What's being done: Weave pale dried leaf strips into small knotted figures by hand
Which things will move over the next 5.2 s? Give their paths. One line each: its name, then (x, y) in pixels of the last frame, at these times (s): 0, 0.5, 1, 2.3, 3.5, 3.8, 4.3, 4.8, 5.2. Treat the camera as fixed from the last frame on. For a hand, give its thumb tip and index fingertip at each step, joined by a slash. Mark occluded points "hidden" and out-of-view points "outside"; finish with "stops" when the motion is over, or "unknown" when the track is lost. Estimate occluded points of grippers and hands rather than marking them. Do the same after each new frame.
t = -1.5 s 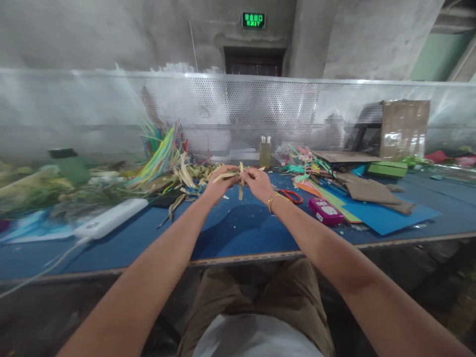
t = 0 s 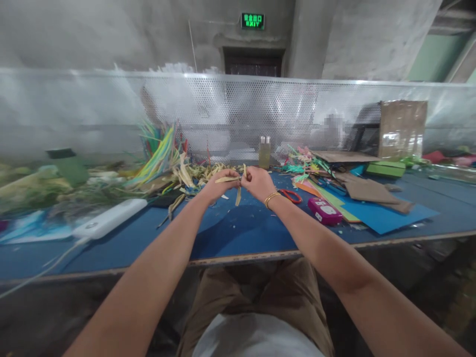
left hand: (241, 184)/(239, 180) (241, 181)/(239, 178) (236, 176)/(232, 173) (237, 179)/(232, 175) (238, 180)/(232, 175) (238, 181)/(233, 176) (238, 182)/(233, 176) (238, 182)/(236, 177) (235, 178)/(232, 175)
right hand: (244, 178)/(247, 181) (243, 174)/(245, 177) (238, 175)/(236, 181) (239, 178)/(238, 186) (241, 181)/(237, 187) (239, 180)/(237, 188) (239, 181)/(238, 190) (240, 178)/(240, 188) (240, 181)/(241, 183)

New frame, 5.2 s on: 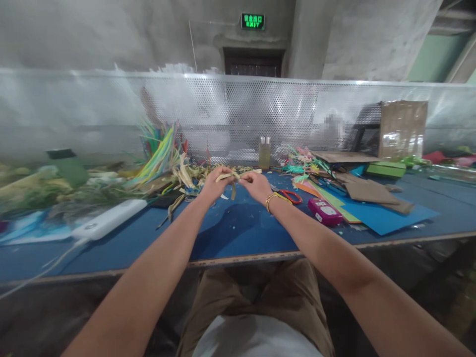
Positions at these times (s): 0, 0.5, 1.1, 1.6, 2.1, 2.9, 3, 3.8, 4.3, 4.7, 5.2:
pale dried leaf strip weaving: (234, 178) (237, 178) (243, 186) (246, 188) (242, 179) (238, 175) (238, 176) (240, 181) stops
left hand: (235, 179)/(232, 175) (237, 182)/(236, 177) (242, 191)/(243, 188) (243, 194)/(245, 192) (241, 183)/(239, 184) unknown
right hand: (240, 181)/(241, 184) (241, 183)/(245, 188) (244, 182)/(246, 184) (253, 172)/(254, 175) (246, 178)/(247, 185) (247, 181)/(245, 181) (248, 182)/(246, 182) (238, 180)/(241, 180) (241, 181)/(243, 179) (240, 186)/(243, 184) (249, 178)/(246, 181)

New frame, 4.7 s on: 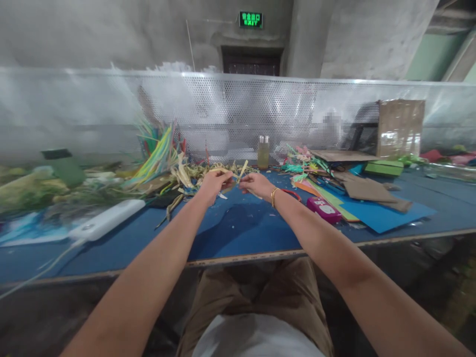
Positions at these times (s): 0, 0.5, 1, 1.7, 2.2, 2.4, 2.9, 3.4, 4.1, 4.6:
right hand: (239, 186)/(242, 183) (248, 177)/(245, 181) (245, 177)/(242, 178) (242, 180)/(243, 187) (246, 178)/(248, 186) (248, 178)/(251, 186) (240, 180)/(241, 185) (240, 177)/(242, 182) (247, 173)/(250, 177) (239, 176)/(241, 180)

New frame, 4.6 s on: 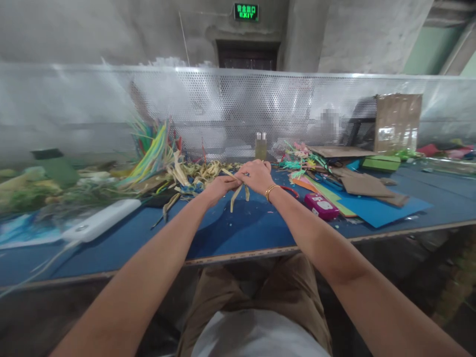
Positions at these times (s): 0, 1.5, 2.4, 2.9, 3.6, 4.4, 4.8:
pale dried leaf strip weaving: (241, 183) (236, 175) (234, 172) (236, 179) (234, 181) (238, 181) (240, 181)
left hand: (243, 183)/(241, 188) (238, 174)/(240, 176) (228, 167)/(232, 171) (235, 173)/(238, 181) (239, 183)/(234, 185) (240, 183)/(239, 185) (241, 180)/(242, 184)
right hand: (236, 174)/(238, 177) (247, 160)/(249, 159) (240, 178)/(238, 182) (245, 178)/(241, 182) (241, 182)/(242, 184) (242, 178)/(245, 186) (238, 178)/(243, 182)

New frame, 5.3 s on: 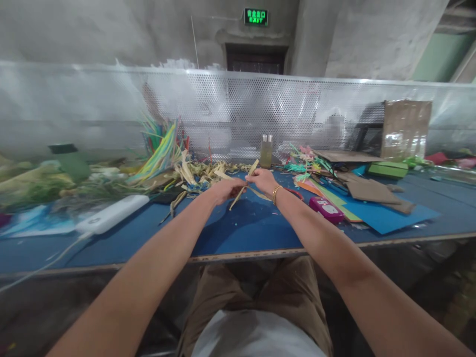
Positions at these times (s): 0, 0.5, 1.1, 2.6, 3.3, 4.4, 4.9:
left hand: (248, 184)/(247, 187) (247, 184)/(245, 185) (251, 187)/(248, 189) (245, 182)/(242, 176) unknown
right hand: (245, 178)/(249, 182) (250, 168)/(252, 169) (244, 178)/(245, 181) (245, 182)/(246, 184) (252, 182)/(249, 182) (247, 185)/(249, 185) (248, 182)/(251, 184)

